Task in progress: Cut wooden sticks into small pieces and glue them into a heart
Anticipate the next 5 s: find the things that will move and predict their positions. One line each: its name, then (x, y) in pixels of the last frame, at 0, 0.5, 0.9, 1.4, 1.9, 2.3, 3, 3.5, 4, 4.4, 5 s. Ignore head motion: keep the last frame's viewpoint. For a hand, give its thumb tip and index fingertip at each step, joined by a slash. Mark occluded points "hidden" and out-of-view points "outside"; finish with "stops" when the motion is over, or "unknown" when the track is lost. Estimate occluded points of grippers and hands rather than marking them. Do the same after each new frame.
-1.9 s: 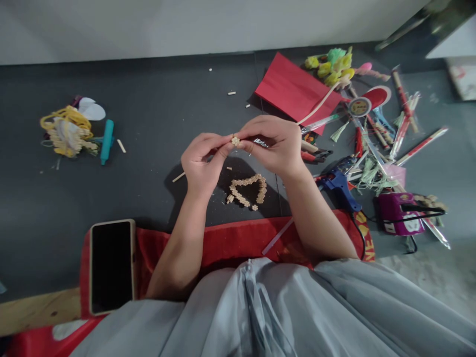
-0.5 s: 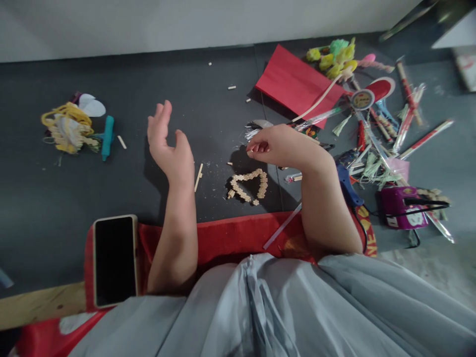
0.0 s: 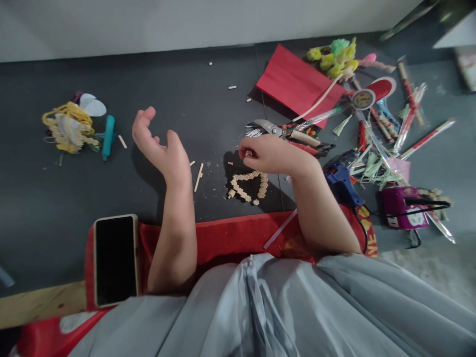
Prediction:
short cut wooden stick piece: (231, 163) (229, 163) (235, 143) (242, 115) hidden hidden (217, 129) (219, 135) (220, 137) (220, 131) (244, 102)
left hand: (166, 128)/(150, 108) (171, 133)/(159, 116) (173, 134)/(160, 117) (175, 140)/(165, 118) (177, 137)/(170, 120) (178, 142)/(175, 122) (216, 127)/(221, 134) (217, 130)/(222, 133) (219, 134)/(220, 140) (216, 123)/(219, 136) (164, 114)/(179, 127)
right hand: (248, 157)/(243, 161) (229, 167)/(231, 161) (233, 164)/(233, 163) (238, 121)/(236, 124) (252, 102)/(252, 100) (249, 103)/(250, 103) (218, 127)/(220, 129) (220, 135)/(220, 135) (221, 136)/(223, 138) (222, 134)/(222, 136) (248, 108)/(247, 107)

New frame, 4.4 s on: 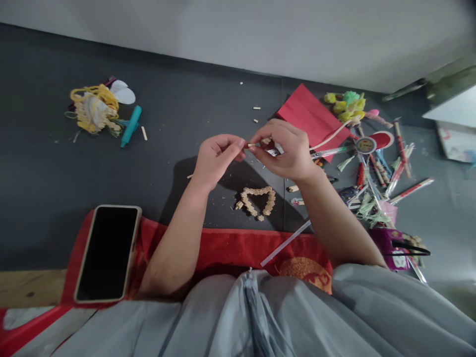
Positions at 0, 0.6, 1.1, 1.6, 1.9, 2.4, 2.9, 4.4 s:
small bundle of wooden pieces: (293, 188) (293, 188) (293, 188) (282, 178) (284, 181) (282, 184) (283, 188) hidden
short cut wooden stick piece: (251, 145) (267, 122) (266, 128) stops
left hand: (249, 137)/(246, 148) (199, 117)/(209, 131) (195, 122)/(203, 128) (179, 112)/(189, 122) (211, 111)/(215, 128) (270, 146)/(258, 151) (245, 178)/(244, 180) (270, 212)/(270, 209)
right hand: (251, 148)/(251, 149) (269, 128)/(268, 127) (278, 151)/(276, 150) (278, 186)/(273, 182) (287, 190)/(275, 184) (284, 191)/(279, 177) (285, 197)/(286, 189) (275, 217)/(274, 208)

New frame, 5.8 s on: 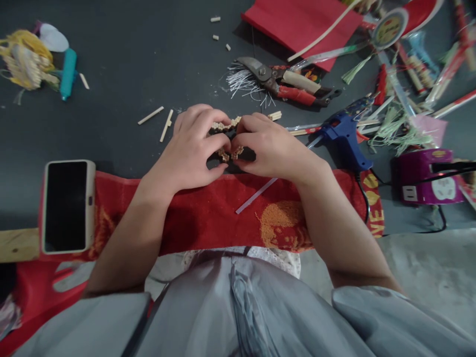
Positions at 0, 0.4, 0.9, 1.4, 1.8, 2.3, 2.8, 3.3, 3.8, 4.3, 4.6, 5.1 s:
left hand: (227, 164)/(226, 155) (209, 157)/(220, 144) (215, 152)/(220, 150) stops

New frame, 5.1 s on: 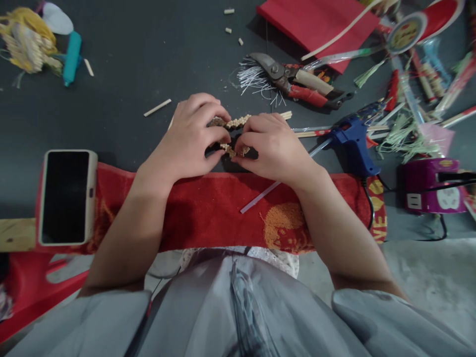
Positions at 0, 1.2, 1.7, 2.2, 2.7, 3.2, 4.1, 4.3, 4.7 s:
blue hot glue gun: (353, 140) (353, 140) (353, 140) (353, 140) (353, 140) (353, 140) (353, 136) (352, 136) (363, 131)
small bundle of wooden pieces: hidden (211, 142) (211, 142) (210, 141) (194, 137) (193, 136) hidden hidden hidden
left hand: (222, 150)/(229, 149) (190, 119)/(209, 116) (192, 121)/(206, 122) (211, 145)/(204, 140) (198, 138)/(192, 140) (201, 125)/(204, 125) (212, 125)/(218, 125) (201, 114)/(209, 119) (194, 110)/(201, 111)
right hand: (233, 155)/(236, 154) (235, 154)/(237, 156) (236, 153)/(237, 156) (235, 154)/(236, 156) (274, 102)/(272, 118) (316, 81)/(301, 98) (351, 150)/(370, 147) (340, 149)/(365, 141) (353, 142)/(374, 134)

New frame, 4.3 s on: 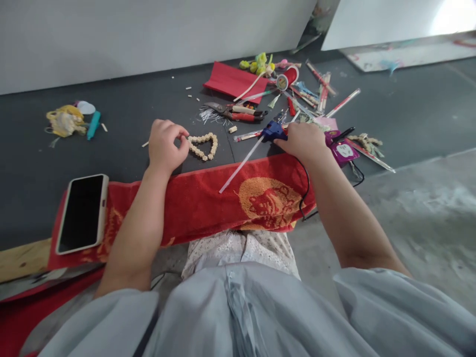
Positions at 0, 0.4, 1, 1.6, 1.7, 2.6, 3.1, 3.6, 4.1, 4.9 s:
blue hot glue gun: (274, 132) (277, 127) (287, 119) (280, 99) (276, 99) (234, 97) (234, 97) (236, 98) (235, 100) (233, 101)
left hand: (182, 137)/(187, 139) (177, 137)/(181, 137) (235, 159)/(232, 167) (209, 169)/(209, 175) (196, 164)/(195, 169) (181, 153)/(187, 151) (180, 154)/(189, 150) (181, 155)/(189, 152) stops
right hand: (275, 142)/(289, 135) (278, 135)/(290, 130) (287, 131)/(296, 121) (282, 125)/(279, 114) unknown

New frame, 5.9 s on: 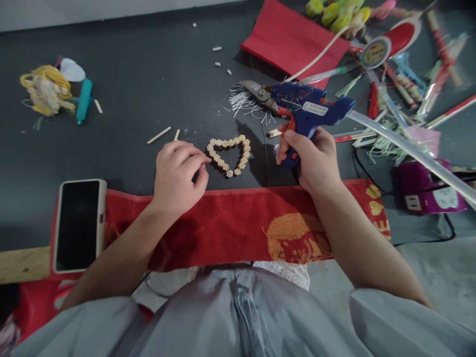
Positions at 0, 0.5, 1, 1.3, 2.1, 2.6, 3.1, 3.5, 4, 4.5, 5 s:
blue hot glue gun: (308, 108) (306, 110) (300, 115) (292, 126) (294, 171) (283, 180) (277, 183) (276, 181) (277, 182) (280, 181) (288, 178)
left hand: (200, 165)/(211, 164) (201, 166)/(211, 164) (211, 171)/(220, 162) (220, 176)/(230, 166) (218, 169)/(231, 164) (222, 167)/(232, 165) stops
right hand: (279, 130)/(282, 133) (279, 131)/(278, 134) (276, 135)/(274, 143) (274, 149)/(273, 153) (275, 188)/(284, 196) (269, 193)/(275, 199) (264, 196)/(279, 203) (264, 195)/(275, 201) (263, 197)/(280, 203) (265, 196)/(279, 201) (271, 194)/(278, 198)

